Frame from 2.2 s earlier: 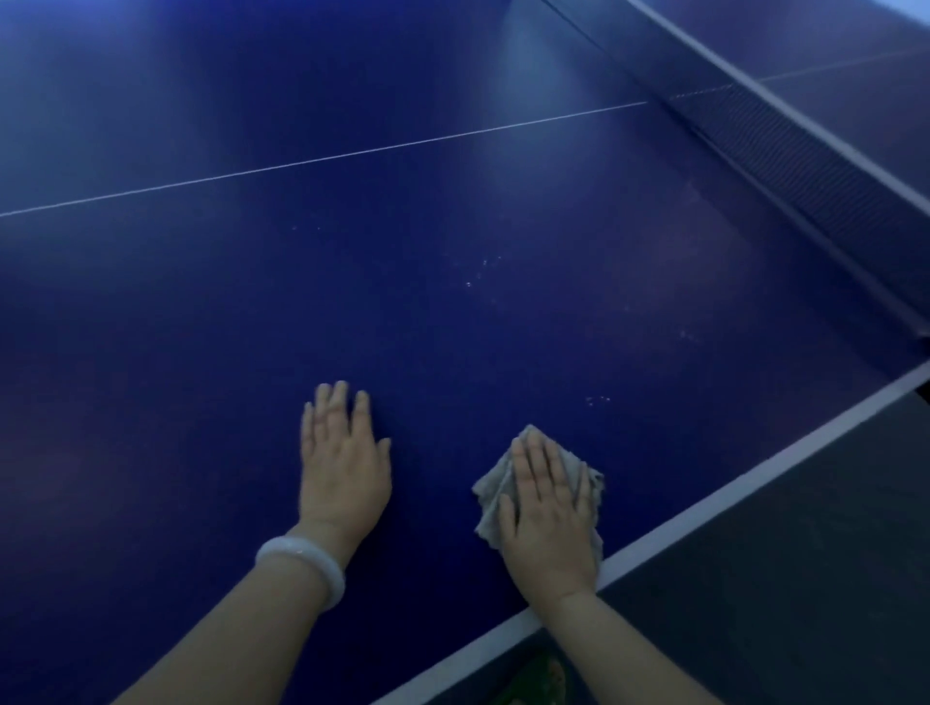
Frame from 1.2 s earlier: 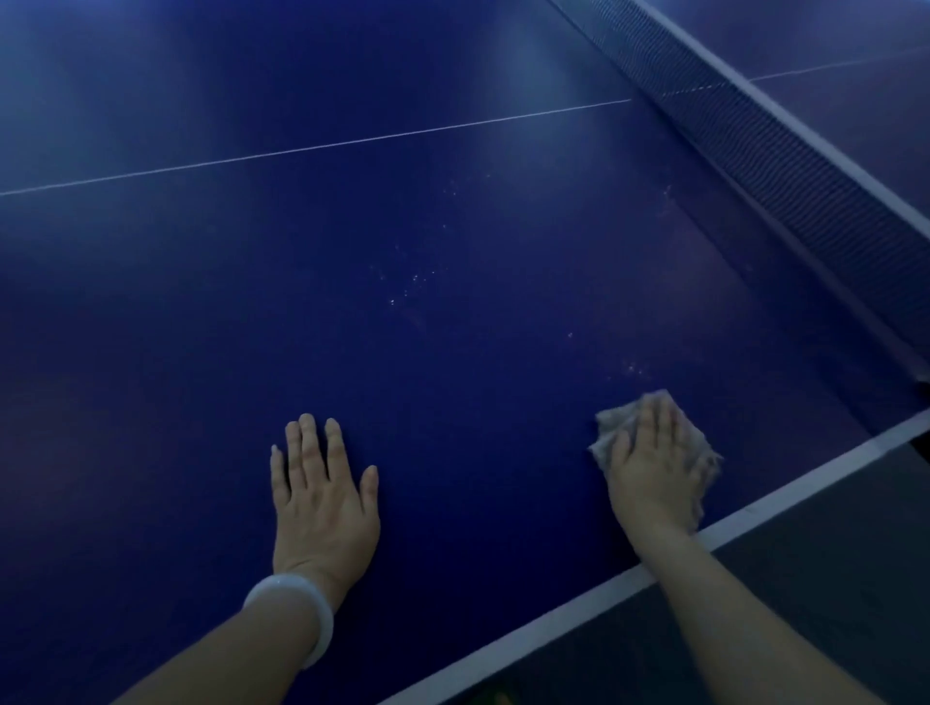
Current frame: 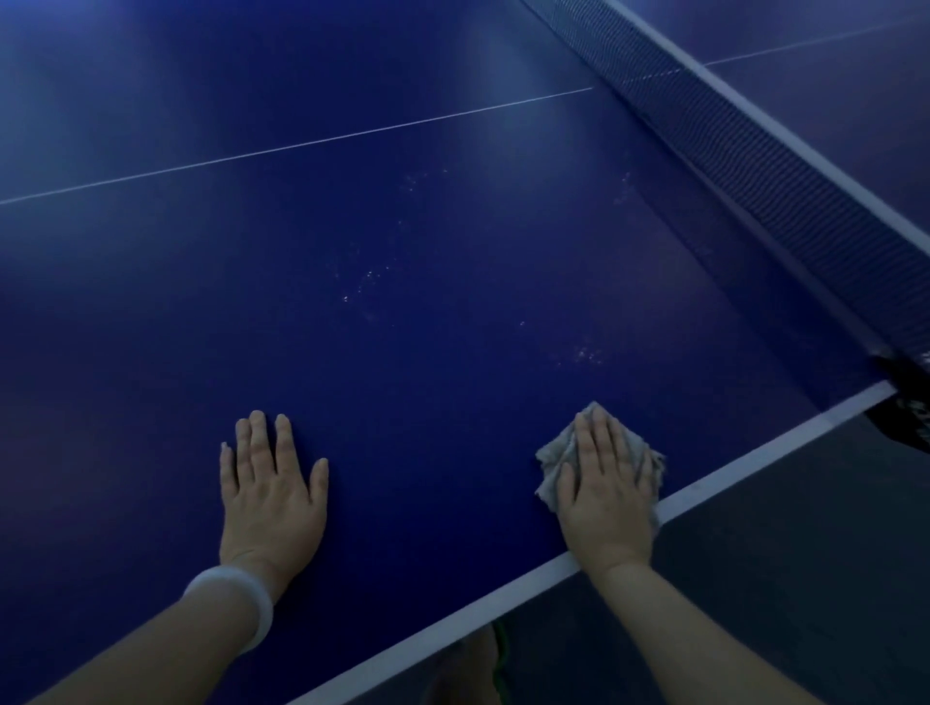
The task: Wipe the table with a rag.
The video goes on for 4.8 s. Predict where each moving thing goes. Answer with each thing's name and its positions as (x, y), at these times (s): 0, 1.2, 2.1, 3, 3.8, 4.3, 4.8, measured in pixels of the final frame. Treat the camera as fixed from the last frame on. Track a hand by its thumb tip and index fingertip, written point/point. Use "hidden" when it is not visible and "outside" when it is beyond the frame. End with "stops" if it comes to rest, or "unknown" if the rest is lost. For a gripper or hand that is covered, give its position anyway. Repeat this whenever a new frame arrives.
gray cleaning rag: (600, 465) (749, 406) (767, 385) (799, 309) (674, 290) (659, 307) (689, 349)
left hand: (317, 459)/(273, 419) (528, 411)/(486, 376) (620, 392)/(543, 383) (618, 385)/(546, 371) (623, 386)/(544, 377) stops
right hand: (571, 462)/(590, 416) (729, 391)/(747, 365) (749, 386)/(732, 358) (781, 296)/(791, 268) (656, 298)/(635, 266) (639, 311)/(625, 277) (667, 355)/(661, 315)

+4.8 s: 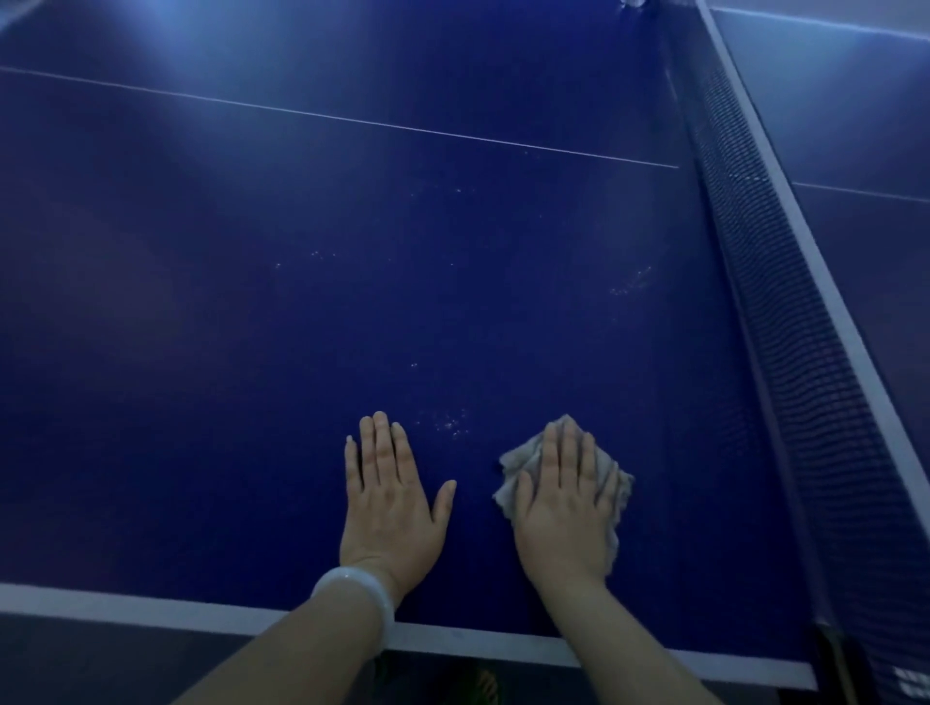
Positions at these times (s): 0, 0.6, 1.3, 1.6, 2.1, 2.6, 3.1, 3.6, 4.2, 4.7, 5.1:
gray cleaning rag: (564, 483) (482, 490) (409, 378) (474, 384) (541, 395) (544, 396) (711, 378) (690, 303) (682, 286) (690, 270) (646, 210)
left hand: (449, 476)/(390, 427) (303, 435)/(258, 397) (304, 435)/(264, 403) (302, 435)/(262, 403) (302, 442)/(263, 414) (478, 346)/(461, 306) (532, 338)/(498, 308) (528, 341)/(496, 317) (525, 346)/(493, 325) (595, 282)/(550, 251) (593, 284)/(551, 257)
right hand: (532, 474)/(561, 430) (446, 486)/(480, 439) (378, 382)/(384, 332) (445, 373)/(475, 339) (512, 393)/(538, 354) (516, 393)/(542, 354) (691, 356)/(726, 337) (669, 287)/(696, 265) (659, 275)/(678, 249) (673, 256)/(693, 233) (627, 192)/(648, 178)

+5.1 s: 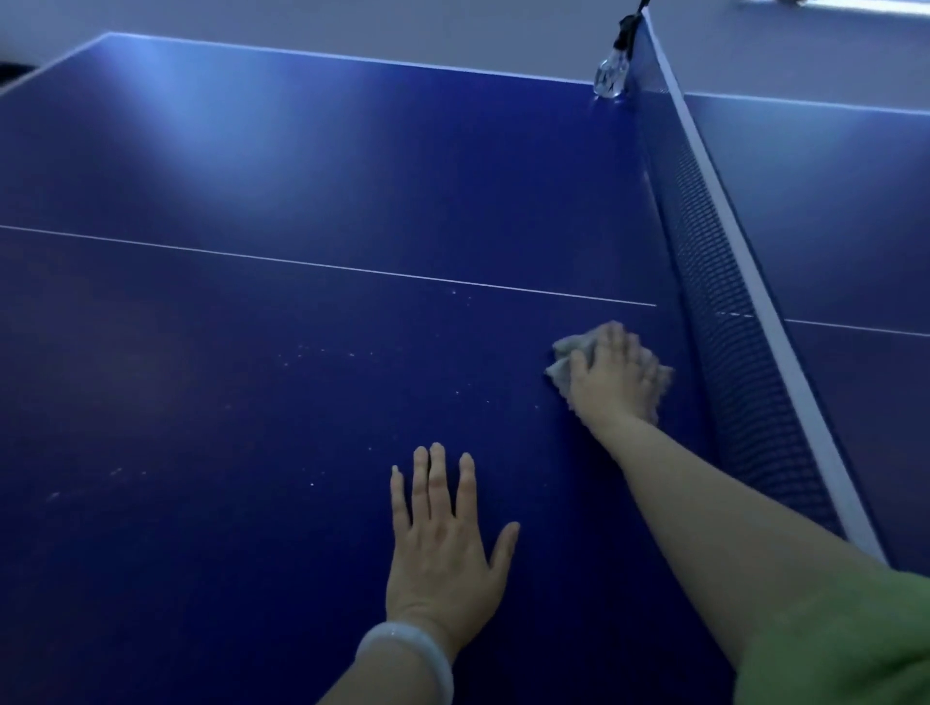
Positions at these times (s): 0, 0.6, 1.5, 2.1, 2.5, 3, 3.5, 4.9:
gray cleaning rag: (609, 372) (465, 324) (624, 508) (576, 542) (557, 511) (536, 570) (403, 623) (316, 398)
left hand: (514, 523)/(463, 460) (510, 527)/(460, 475) (509, 518)/(460, 452) outside/(275, 590) (301, 694)/(279, 587) (300, 690)/(281, 589) (291, 699)/(280, 592) (182, 590)/(178, 521)
right hand: (581, 351)/(611, 327) (436, 301)/(452, 279) (589, 486)/(620, 443) (539, 519)/(572, 474) (518, 496)/(538, 447) (490, 567)/(512, 501) (351, 617)/(407, 531) (280, 400)/(300, 355)

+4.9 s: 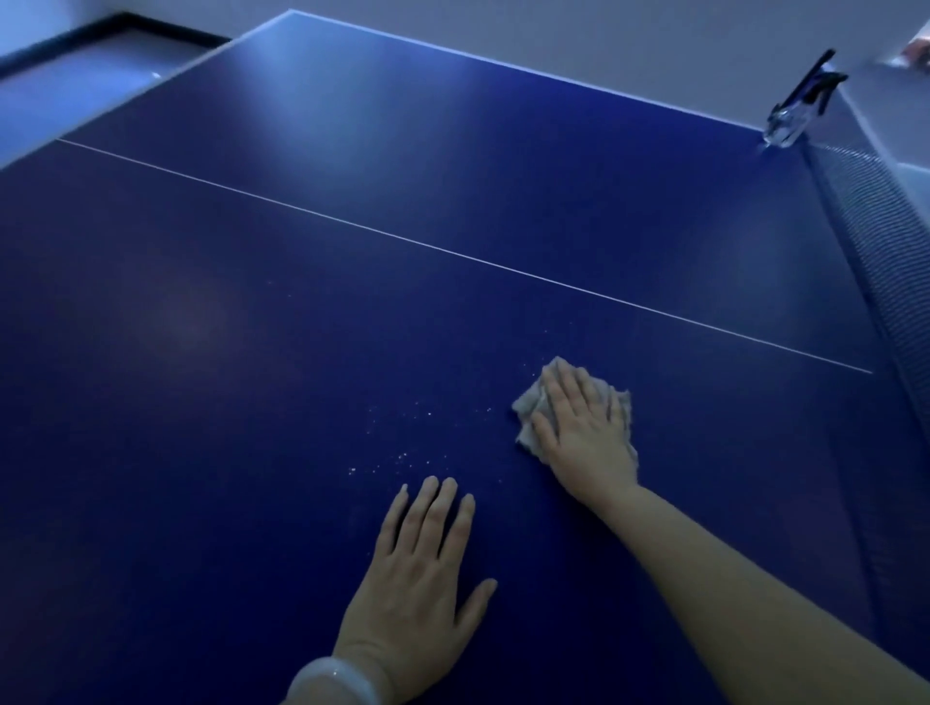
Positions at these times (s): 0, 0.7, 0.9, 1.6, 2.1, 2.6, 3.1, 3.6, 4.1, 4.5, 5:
gray cleaning rag: (574, 416) (443, 361) (533, 377) (686, 531) (560, 540) (369, 545) (355, 488) (461, 367) (443, 452) (439, 620) (377, 590)
left hand: (487, 587)/(455, 515) (488, 586)/(458, 514) (489, 585)/(459, 512) (491, 576)/(462, 501) (373, 590)/(372, 496) (248, 566)/(244, 484) (255, 566)/(248, 490) (256, 565)/(245, 480) (250, 565)/(243, 480) (243, 566)/(239, 479) (36, 632)/(54, 538)
right hand: (542, 412)/(552, 369) (407, 364)/(407, 325) (498, 376)/(497, 336) (656, 504)/(690, 475) (524, 519)/(562, 477) (321, 554)/(357, 489) (322, 504)/(334, 441) (432, 343)/(458, 322) (403, 447)/(440, 403) (400, 594)/(462, 546) (332, 581)/(388, 521)

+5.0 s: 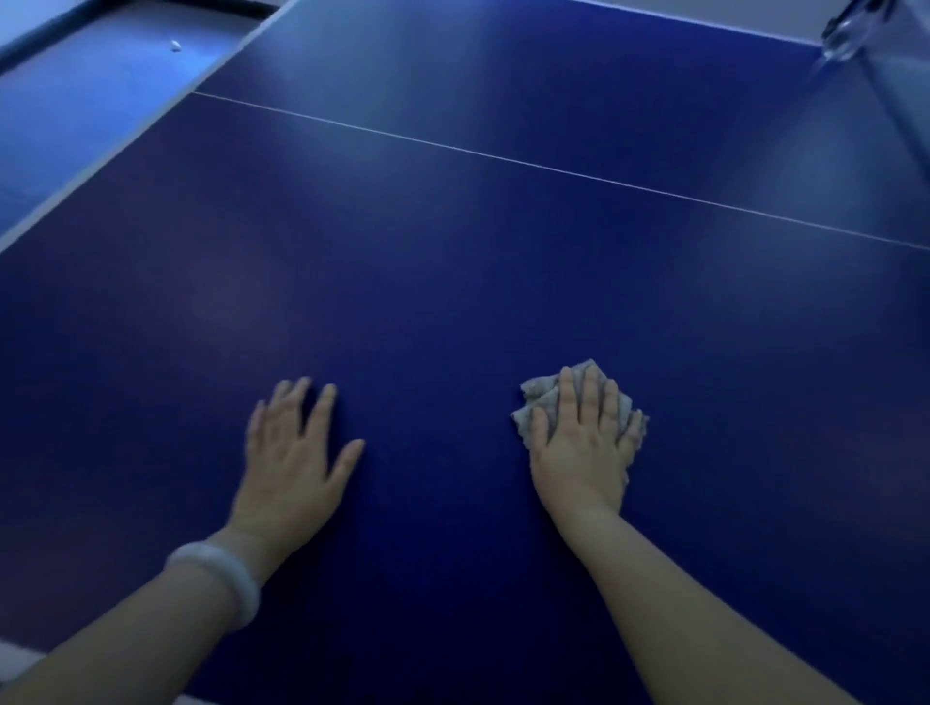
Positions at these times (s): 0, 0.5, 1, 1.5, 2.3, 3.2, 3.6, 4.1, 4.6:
gray cleaning rag: (580, 416) (708, 526) (713, 540) (471, 439) (435, 282) (486, 255) (394, 320) (359, 436) (368, 491)
left hand: (356, 439)/(326, 390) (341, 451)/(313, 397) (341, 450)/(312, 395) (333, 444)/(311, 386) (247, 304)/(230, 271) (254, 309)/(240, 282) (257, 313)/(235, 275) (260, 319)/(237, 281) (130, 472)/(131, 410)
right hand: (546, 409)/(575, 369) (676, 508)/(704, 477) (682, 520)/(718, 486) (429, 441)/(462, 399) (411, 283)/(427, 250) (453, 246)/(482, 226) (369, 324)/(386, 284) (337, 432)/(337, 386) (324, 486)/(375, 438)

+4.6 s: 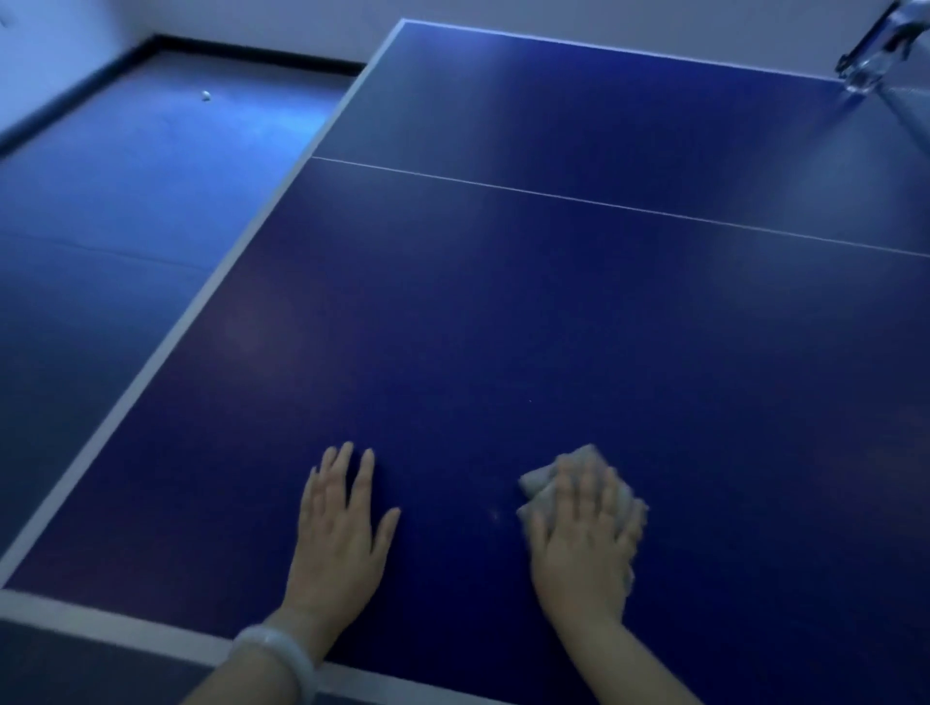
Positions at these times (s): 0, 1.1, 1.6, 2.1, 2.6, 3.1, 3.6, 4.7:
gray cleaning rag: (581, 509) (556, 534) (510, 606) (499, 511) (324, 559) (441, 636) (608, 694) outside
left hand: (393, 503)/(363, 450) (313, 517)/(266, 477) (311, 519)/(266, 478) (203, 559)/(143, 497) (227, 588)/(148, 496) (352, 587)/(334, 503) (526, 665)/(492, 533) outside
right hand: (545, 507)/(569, 462) (517, 539)/(538, 487) (462, 603)/(504, 544) (461, 495)/(502, 459) (280, 584)/(308, 519) (397, 657)/(421, 589) (553, 680)/(601, 634) outside

